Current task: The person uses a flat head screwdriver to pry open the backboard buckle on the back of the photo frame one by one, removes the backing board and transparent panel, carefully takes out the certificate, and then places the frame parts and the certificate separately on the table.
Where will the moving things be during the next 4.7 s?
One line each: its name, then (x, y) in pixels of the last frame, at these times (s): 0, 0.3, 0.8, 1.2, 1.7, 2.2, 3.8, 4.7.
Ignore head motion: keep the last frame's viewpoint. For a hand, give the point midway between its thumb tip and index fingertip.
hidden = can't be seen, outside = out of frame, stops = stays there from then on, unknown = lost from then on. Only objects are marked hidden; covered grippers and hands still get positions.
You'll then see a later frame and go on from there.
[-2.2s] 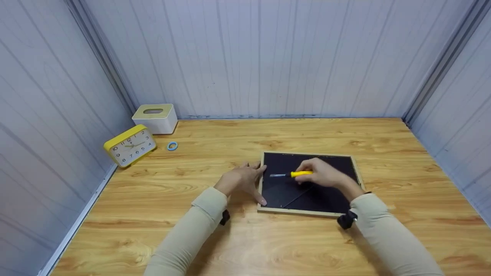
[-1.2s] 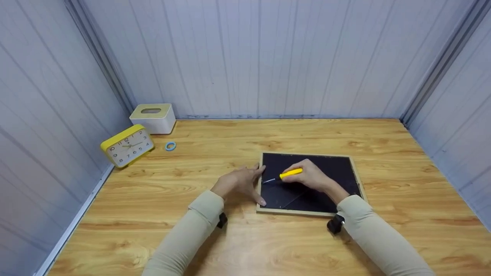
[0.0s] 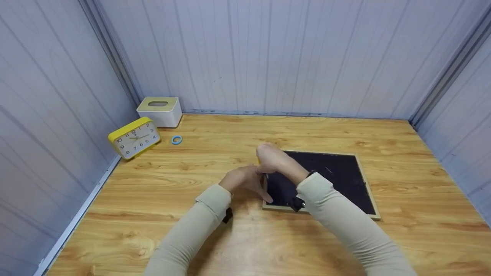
yellow-handled screwdriver: (277, 163) (274, 160) (286, 170) (311, 176) (366, 186) (369, 186) (345, 179) (338, 156)
wooden photo frame: (318, 182) (318, 182) (318, 182) (318, 182) (318, 182) (315, 180) (307, 191) (312, 187)
black backing board with stand: (319, 182) (319, 182) (319, 182) (319, 182) (319, 182) (315, 180) (307, 191) (312, 187)
right hand: (260, 165) (270, 168) (284, 172) (311, 180) (354, 184) (357, 186) (342, 176) (332, 160)

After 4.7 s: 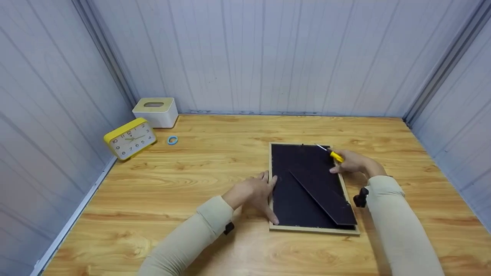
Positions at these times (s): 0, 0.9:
yellow-handled screwdriver: (332, 154) (300, 133)
right hand: (326, 158) (298, 135)

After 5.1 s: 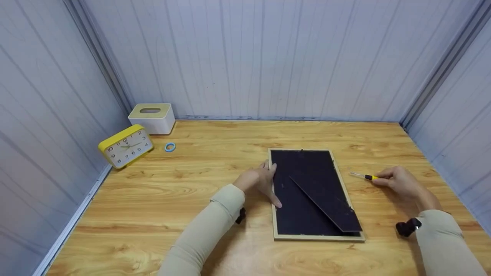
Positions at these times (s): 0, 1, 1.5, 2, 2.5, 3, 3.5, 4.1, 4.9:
yellow-handled screwdriver: (372, 178) (380, 195) stops
black backing board with stand: (308, 192) (308, 192) (308, 192) (308, 192) (305, 193) (308, 188) (306, 190) (305, 187) (306, 182)
right hand: (369, 178) (369, 185) (321, 188) (312, 194) (313, 190) (314, 191) (315, 193) (325, 194) (335, 198)

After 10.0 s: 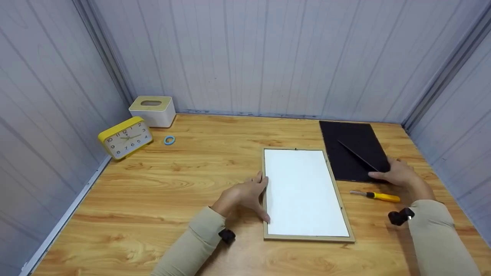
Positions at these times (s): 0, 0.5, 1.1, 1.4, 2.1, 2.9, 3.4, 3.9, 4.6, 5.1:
red-bordered white certificate: (302, 192) (302, 192) (295, 193) (295, 193) (295, 193) (296, 191) (304, 191) (323, 160) (331, 121) (331, 133)
right hand: (375, 162) (331, 184) (321, 202) (319, 204) (318, 201) (322, 188) (329, 175) (340, 160) (342, 151) (361, 137)

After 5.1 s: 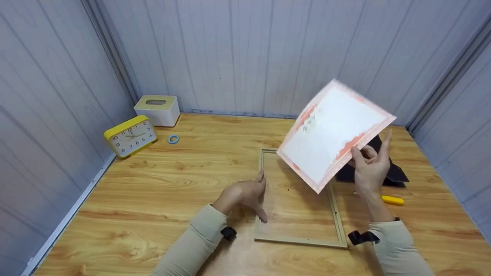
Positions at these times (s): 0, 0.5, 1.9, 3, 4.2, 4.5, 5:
wooden photo frame: (297, 195) (297, 195) (297, 195) (297, 195) (295, 200) (294, 203) (294, 206)
red-bordered white certificate: (335, 133) (324, 172) (299, 132) (290, 132) (287, 135) stops
left hand: (265, 194) (265, 194) (265, 195) (266, 195) (262, 202) (259, 207) (258, 208)
right hand: (364, 138) (347, 164) (303, 140) (288, 145) (293, 145) (290, 145) (291, 149)

